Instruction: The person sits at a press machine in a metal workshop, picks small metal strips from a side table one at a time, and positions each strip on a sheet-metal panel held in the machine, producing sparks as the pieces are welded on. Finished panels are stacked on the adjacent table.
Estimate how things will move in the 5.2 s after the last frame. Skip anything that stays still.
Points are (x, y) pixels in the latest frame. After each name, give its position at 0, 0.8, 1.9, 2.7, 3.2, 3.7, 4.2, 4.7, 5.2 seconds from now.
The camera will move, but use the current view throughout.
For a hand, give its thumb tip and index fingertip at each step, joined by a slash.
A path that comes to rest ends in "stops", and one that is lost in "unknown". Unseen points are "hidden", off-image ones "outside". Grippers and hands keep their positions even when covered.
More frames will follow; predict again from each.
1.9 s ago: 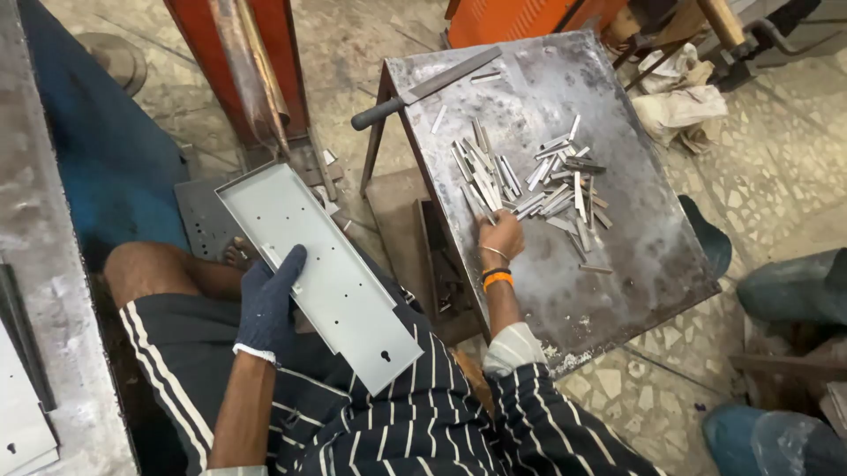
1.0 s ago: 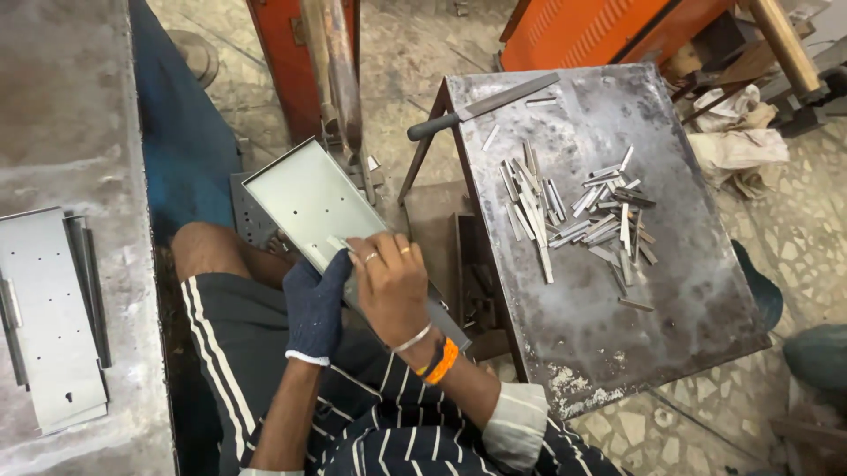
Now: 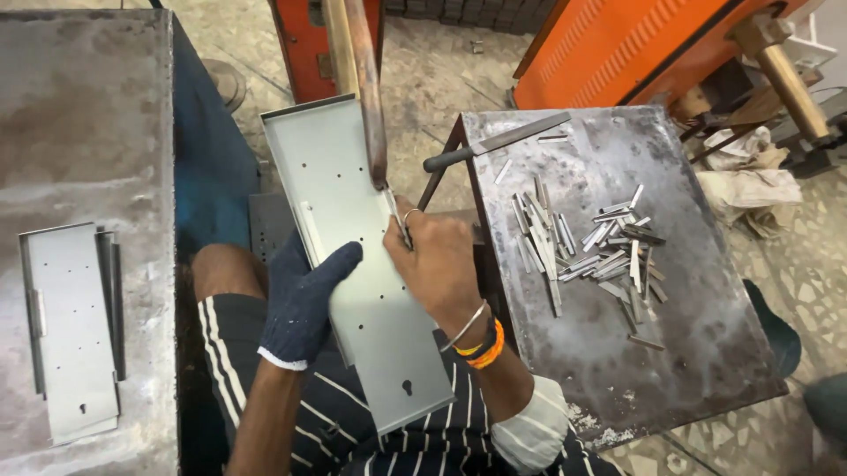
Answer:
grey sheet-metal panel: (357, 264) (336, 204) (198, 321) outside stops
grey sheet-metal panel: (71, 331) (71, 331) (71, 331) (71, 331) (96, 315) (207, 300) (343, 281) (337, 281) (331, 281)
flat metal spacer bar: (404, 233) (406, 227) hidden (214, 388) (203, 377) (486, 247) (522, 247) (362, 286) (347, 274)
left hand: (354, 250)/(345, 224) (335, 179)/(336, 160) (228, 286)/(205, 267) (128, 361)/(38, 370) (158, 327)/(48, 326) unknown
right hand: (387, 224)/(394, 202) (391, 225)/(392, 185) (288, 285)/(315, 291) (225, 394)/(223, 391) (221, 378)/(214, 375) (469, 248)/(487, 241) (515, 256)/(528, 252) (353, 293)/(363, 277) (348, 280)/(348, 264)

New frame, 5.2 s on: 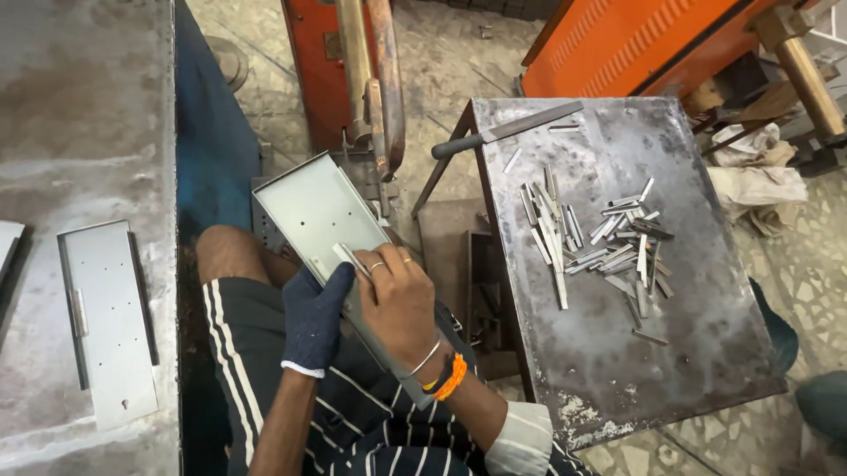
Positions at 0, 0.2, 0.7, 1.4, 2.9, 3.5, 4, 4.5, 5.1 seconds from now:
grey sheet-metal panel: (344, 271) (350, 277) (355, 277) (375, 245) (371, 210) (206, 349) outside outside hidden
grey sheet-metal panel: (109, 321) (109, 321) (109, 321) (109, 321) (109, 321) (109, 321) (109, 321) (119, 303) (281, 237)
flat metal spacer bar: (359, 264) (371, 264) (399, 263) (420, 221) hidden hidden (211, 357) (270, 270) (498, 226)
small metal strip: (343, 255) (368, 255) (384, 234) (407, 198) (410, 195) hidden hidden hidden hidden
left hand: (346, 270)/(349, 264) (345, 271)/(349, 263) (342, 271)/(343, 256) (364, 230)/(351, 199) (358, 187)/(348, 151) (183, 334)/(147, 316) outside (177, 297)/(72, 295) (243, 223)/(231, 204)
right hand: (359, 271)/(360, 254) (374, 265)/(392, 239) (388, 259)/(397, 250) (404, 212)/(409, 197) (413, 232)/(419, 194) (250, 315)/(269, 313) (222, 362)/(225, 370) (280, 282)/(273, 277) (481, 232)/(487, 229)

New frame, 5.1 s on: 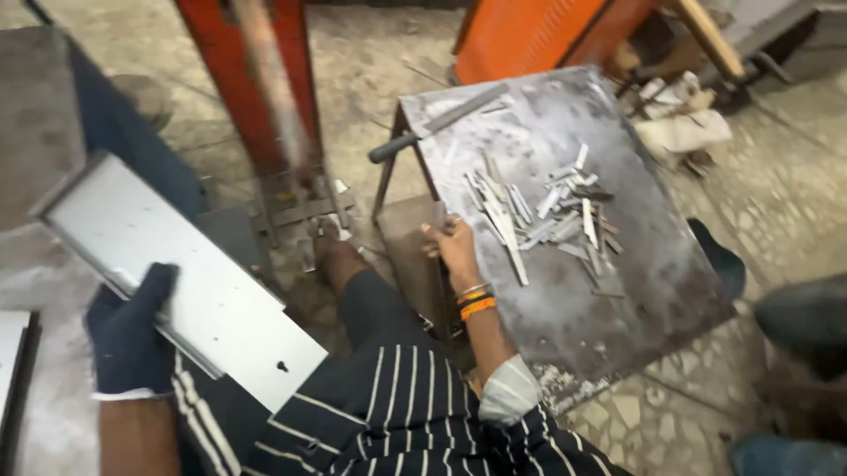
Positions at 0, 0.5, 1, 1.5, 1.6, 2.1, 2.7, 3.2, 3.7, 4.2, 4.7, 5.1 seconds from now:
grey sheet-metal panel: (185, 280) (317, 288) (317, 286) (299, 279) (295, 281) (264, 285) (243, 281) (258, 243) (254, 245) (221, 190) (221, 196) (151, 252)
flat metal spacer bar: (439, 218) (487, 234) (450, 243) (334, 296) (335, 296) (302, 285) (354, 252) (351, 224) (353, 214) (339, 202) (262, 281) (205, 339)
small metal strip: hidden hidden hidden (306, 273) (298, 276) (282, 277) (334, 223) (330, 198) (333, 195) (327, 190) (332, 192) hidden
left hand: (158, 270)/(144, 253) (266, 268)/(273, 267) (277, 271)/(279, 263) (304, 285)/(300, 270) (300, 286)/(294, 273) (287, 288)/(282, 277) (297, 279)/(281, 249) (297, 249)/(281, 219) (294, 242)/(279, 213) (264, 185)/(251, 155) (268, 186)/(255, 156) (249, 231)/(239, 200)
right hand: (423, 227)/(429, 223) (490, 242)/(497, 234) (454, 248)/(461, 245) (339, 295)/(330, 284) (327, 300)/(328, 282) (309, 291)/(303, 275) (340, 247)/(348, 238) (334, 214)/(341, 204) (333, 211)/(352, 213) (334, 212)/(331, 175) (340, 220)/(336, 183) (314, 241)/(328, 220)

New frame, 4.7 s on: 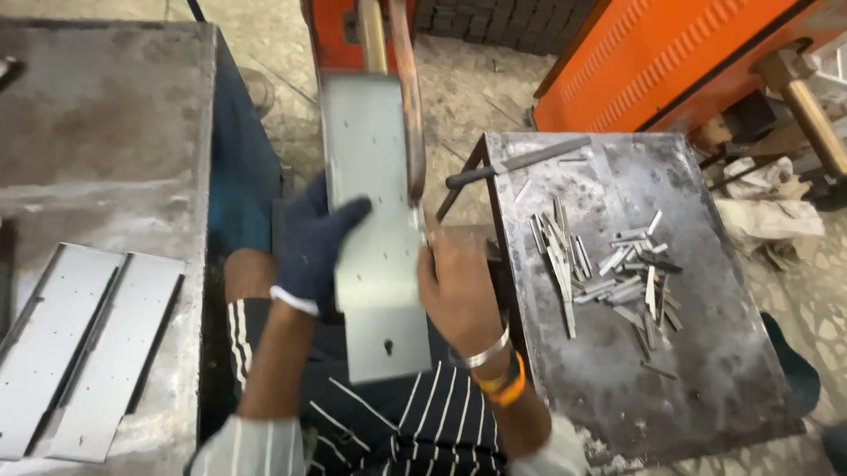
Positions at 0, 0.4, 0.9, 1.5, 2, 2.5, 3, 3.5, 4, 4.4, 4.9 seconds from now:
grey sheet-metal panel: (377, 227) (329, 271) outside outside outside hidden hidden hidden hidden hidden hidden
grey sheet-metal panel: (119, 357) (119, 357) (119, 357) (119, 357) (153, 378) (149, 341) (283, 301) (411, 332) (413, 332) (418, 333) (419, 336)
flat metal spacer bar: (337, 290) (274, 331) (202, 379) (215, 399) (217, 388) (260, 313) (532, 267) (542, 256) (558, 289) (559, 293) (551, 285)
left hand: (365, 206)/(358, 178) (342, 244)/(336, 214) (125, 431)/(103, 430) (122, 442)/(55, 454) (204, 359)/(150, 362) (198, 341)/(110, 325) (250, 267)/(250, 268) (377, 295)/(379, 287) (378, 298)/(377, 289) (385, 300)/(384, 291) (386, 304)/(384, 293)
right hand: (421, 249)/(424, 215) (394, 264)/(409, 247) (213, 386)/(238, 386) (225, 400)/(220, 404) (228, 388)/(222, 394) (276, 325)/(267, 312) (510, 263)/(521, 273) (543, 266)/(554, 264) (547, 293)/(559, 297) (558, 301)/(569, 292) (551, 292)/(557, 293)

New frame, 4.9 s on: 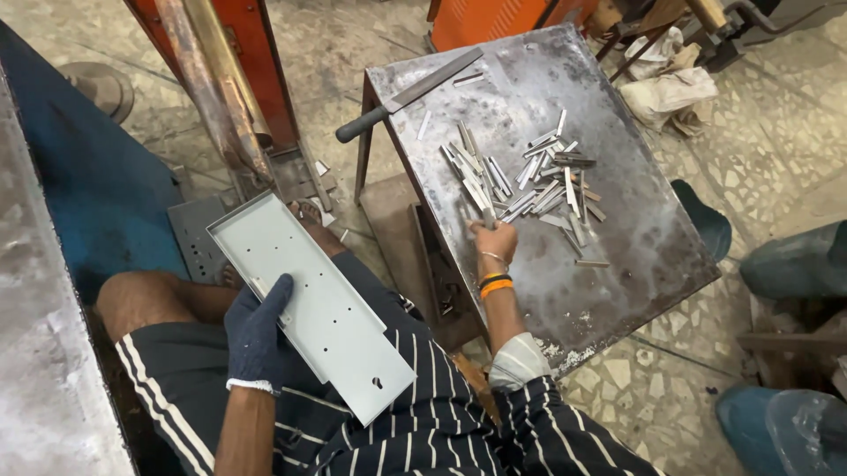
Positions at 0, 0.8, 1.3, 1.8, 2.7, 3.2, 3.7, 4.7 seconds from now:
grey sheet-metal panel: (311, 307) (274, 288) (243, 303) (214, 305) (200, 264) (179, 211) (175, 186) (102, 343)
flat metal spacer bar: (470, 216) (316, 296) (292, 284) (323, 263) (307, 217) (304, 200) hidden hidden
small metal strip: (487, 218) (300, 273) (269, 277) (297, 240) (283, 198) (283, 182) (288, 176) (237, 224)
left hand: (286, 282)/(285, 271) (288, 280)/(290, 272) (285, 287)/(280, 276) (267, 286)/(264, 276) (255, 246)/(240, 222) (227, 187)/(210, 162) (221, 167)/(208, 139) (193, 282)/(173, 252)
right hand: (471, 223)/(478, 222) (319, 302)/(324, 286) (293, 284)/(293, 277) (310, 260)/(313, 235) (290, 215)/(309, 217) (293, 208)/(290, 166) (297, 201)/(291, 164) (234, 260)/(276, 260)

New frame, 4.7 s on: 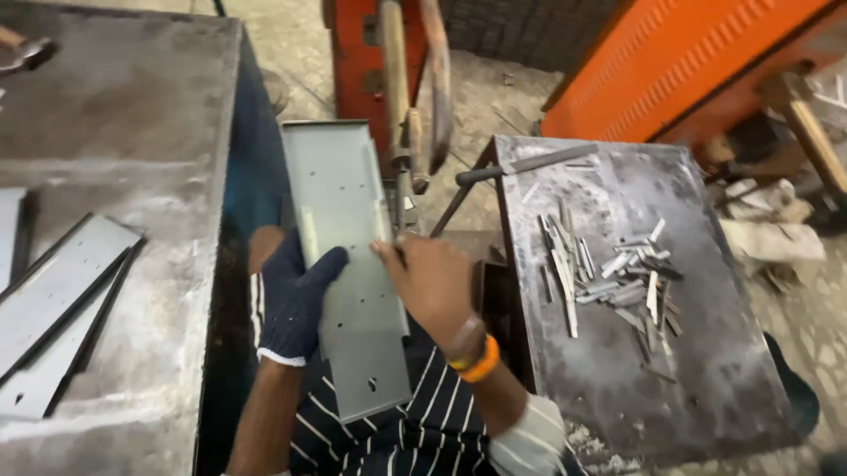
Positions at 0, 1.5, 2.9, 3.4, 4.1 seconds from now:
grey sheet-metal panel: (347, 268) (226, 350) (277, 320) (303, 338) (292, 330)
small metal strip: (383, 222) hidden hidden (340, 319) (331, 307)
black-handled metal file: (528, 163) (528, 163) (528, 163) (527, 177) (535, 244)
left hand: (338, 255)/(328, 228) (211, 285)/(192, 283) (244, 288)/(276, 242) (262, 287)/(321, 276) (248, 282)/(269, 270)
right hand: (372, 249)/(398, 260) (246, 299)/(274, 297) (379, 275)/(383, 285) (480, 180)/(471, 189) (528, 286)/(510, 300)

